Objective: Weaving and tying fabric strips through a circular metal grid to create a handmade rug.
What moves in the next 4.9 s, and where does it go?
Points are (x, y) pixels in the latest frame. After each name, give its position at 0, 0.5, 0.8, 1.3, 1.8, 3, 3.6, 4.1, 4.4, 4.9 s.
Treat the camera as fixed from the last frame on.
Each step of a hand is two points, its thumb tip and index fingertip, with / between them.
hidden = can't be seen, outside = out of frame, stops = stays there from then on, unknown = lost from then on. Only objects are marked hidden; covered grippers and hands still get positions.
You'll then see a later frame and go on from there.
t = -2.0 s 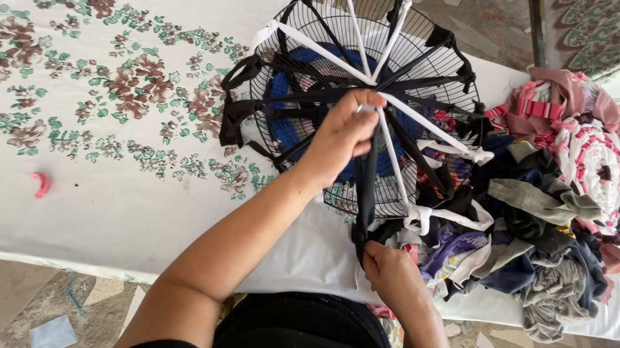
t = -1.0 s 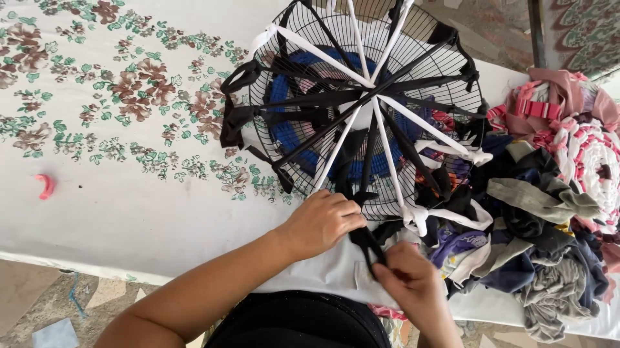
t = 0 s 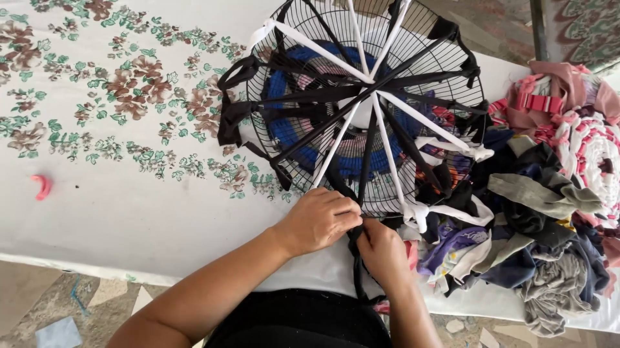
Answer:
long black fabric strip: (356, 242) (462, 279) (413, 247) (376, 231) (402, 245) (358, 206) (358, 203) stops
left hand: (351, 226)/(358, 223) (353, 232)/(359, 227) (354, 227)/(358, 222) (353, 222)/(359, 215) (356, 219)/(360, 210) (354, 184)/(354, 173) (355, 185)/(354, 174) (350, 183)/(352, 170) (343, 191)/(345, 184) (349, 183)/(352, 177)
right hand: (362, 234)/(364, 227) (578, 282)/(543, 279) (471, 234)/(480, 227) (403, 226)/(407, 221) (455, 243)/(460, 268) (365, 200)/(366, 189) (363, 188)/(362, 183) (359, 192)/(360, 186) (361, 193)/(362, 187) (363, 195)/(368, 187)

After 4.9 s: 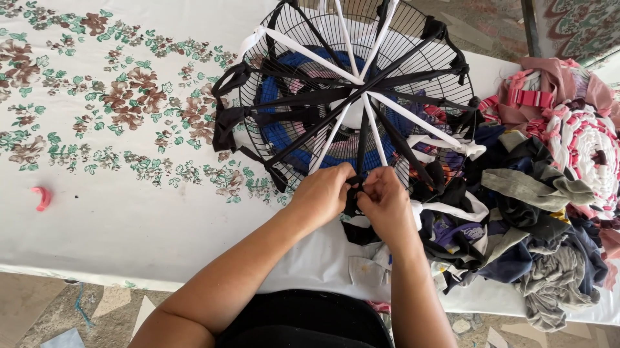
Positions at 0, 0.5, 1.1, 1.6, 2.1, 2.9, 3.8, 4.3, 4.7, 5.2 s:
round metal fan grille with fabric spokes: (357, 100) (356, 101) (357, 102) (363, 106) (358, 110) (368, 121) (363, 112) (371, 121) (378, 123) (377, 120)
long black fabric strip: (353, 201) (353, 202) (355, 204) (354, 229) (349, 238) (345, 228) (349, 225) (344, 230) (358, 235) (355, 225)
left hand: (345, 185)/(348, 179) (348, 187)/(350, 184) (351, 188)/(351, 182) (355, 203)/(354, 194) (343, 220)/(352, 208) (325, 235)/(332, 216) (351, 232)/(335, 213) (330, 230)/(343, 217) (348, 237)/(355, 233) (338, 234)/(350, 232)
right hand: (360, 197)/(364, 189) (357, 197)/(360, 193) (367, 201)/(370, 197) (361, 246)/(360, 242) (336, 269)/(347, 265) (311, 293)/(325, 291) (290, 293)/(314, 295) (292, 304)/(318, 307) (290, 314)/(324, 318) (286, 306)/(316, 311)

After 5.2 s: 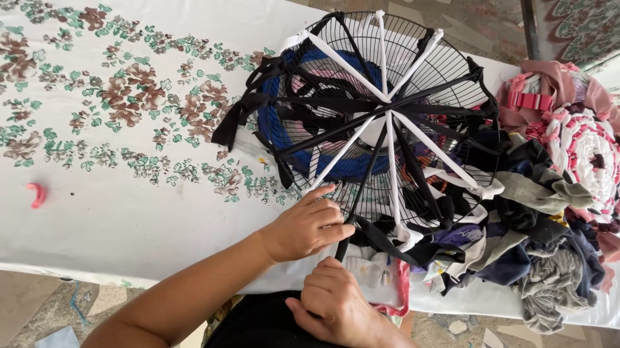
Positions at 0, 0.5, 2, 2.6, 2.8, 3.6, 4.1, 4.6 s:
round metal fan grille with fabric spokes: (380, 120) (382, 120) (390, 117) (385, 116) (383, 117) (356, 124) (362, 130) (379, 138)
long black fabric strip: (356, 225) (361, 226) (359, 214) (344, 224) (361, 225) (383, 237) stops
left hand: (339, 233)/(351, 232) (353, 233)/(357, 232) (303, 254)/(316, 255) (326, 196)/(337, 186) (360, 240)/(371, 205) (302, 225)/(312, 200) (340, 149)/(331, 143) (376, 103)/(373, 106)
right hand: (287, 304)/(317, 310) (287, 316)/(324, 325) (383, 235)/(403, 222) (310, 308)/(303, 272) (346, 275)/(346, 252) (366, 255)/(361, 241) (360, 257)/(359, 237) (395, 262)/(399, 244)

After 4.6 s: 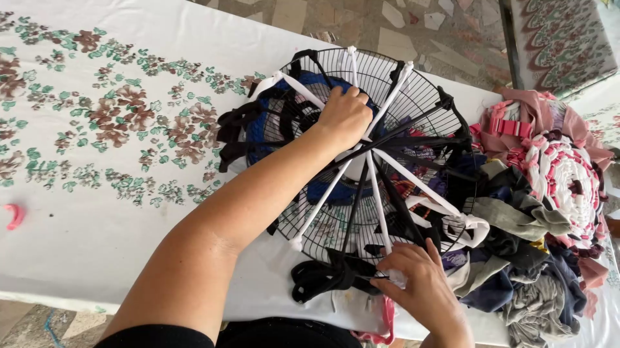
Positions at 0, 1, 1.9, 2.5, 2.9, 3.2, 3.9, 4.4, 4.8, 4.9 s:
round metal fan grille with fabric spokes: (360, 157) (358, 144) (347, 141) (345, 140) (344, 138) (346, 141) (334, 128) (334, 129) (300, 103) (285, 96)
left hand: (358, 121)/(356, 124) (376, 95)/(377, 99) (354, 128)/(355, 126) (353, 123)/(354, 121) (351, 115)/(350, 94) (321, 108)/(324, 99) (234, 106)/(207, 85) (243, 155)/(249, 135) (209, 138)/(216, 115) (194, 132)/(201, 111)
right hand: (377, 284)/(381, 264) (384, 273)/(387, 265) (400, 265)/(393, 245) (402, 177)/(406, 176) (408, 217)/(418, 204) (422, 250)/(404, 260) (414, 210)/(401, 214) (416, 196)/(394, 186) (386, 169)/(363, 163) (372, 158)/(350, 154)

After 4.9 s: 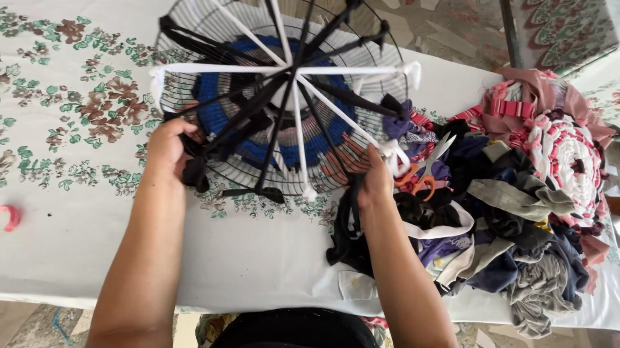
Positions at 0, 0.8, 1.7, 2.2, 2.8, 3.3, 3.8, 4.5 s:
round metal fan grille with fabric spokes: (281, 85) (195, 72) stops
long black fabric strip: (349, 232) (319, 210) (292, 173) (292, 173) (292, 173) (292, 173) (284, 153) (288, 153)
white fabric strip: (446, 231) (446, 231) (370, 221) (366, 197) (252, 146) (365, 163) (394, 95) (394, 95)
left hand: (191, 125)/(197, 104) (111, 124)/(116, 104) (110, 117)/(77, 98) (344, 202)/(340, 166) (228, 127)/(234, 138) (326, 175)/(331, 160) (327, 191)/(319, 180) (263, 164)/(269, 177)
right hand: (370, 144)/(348, 141) (315, 232)/(309, 221) (363, 203)/(369, 179) (348, 195)/(350, 188) (403, 175)/(400, 172) (381, 168)/(375, 170) (388, 155)/(392, 155) (388, 198)/(380, 192)

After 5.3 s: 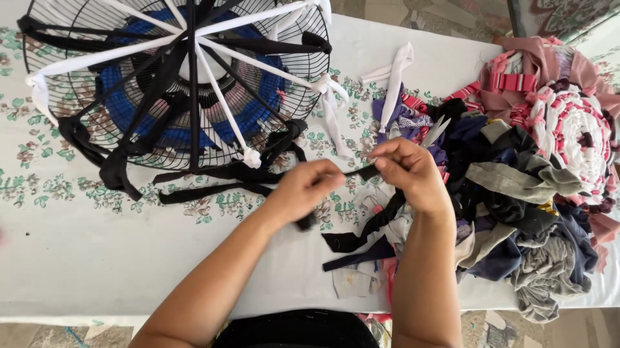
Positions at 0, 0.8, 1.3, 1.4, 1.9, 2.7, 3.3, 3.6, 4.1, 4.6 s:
black fabric strip: (339, 179) (331, 157) (312, 197) (312, 198) (373, 185) (364, 184) (325, 164) (269, 206) (317, 202) (305, 190)
left hand: (347, 186)/(346, 186) (302, 158)/(298, 173) (324, 182)/(337, 184) (326, 181)/(337, 180) (331, 214)/(319, 216) (317, 206)/(309, 194) (213, 130)/(217, 172) (121, 150)/(216, 138) (326, 218)/(335, 202) (289, 169)/(304, 156)
right hand: (375, 168)/(372, 160) (415, 142)/(407, 140) (343, 174)/(354, 140) (323, 187)/(323, 168) (466, 145)/(448, 153) (505, 155)/(476, 166) (408, 130)/(409, 154) (366, 196)/(371, 172) (338, 201)/(343, 195) (335, 209)/(337, 201)

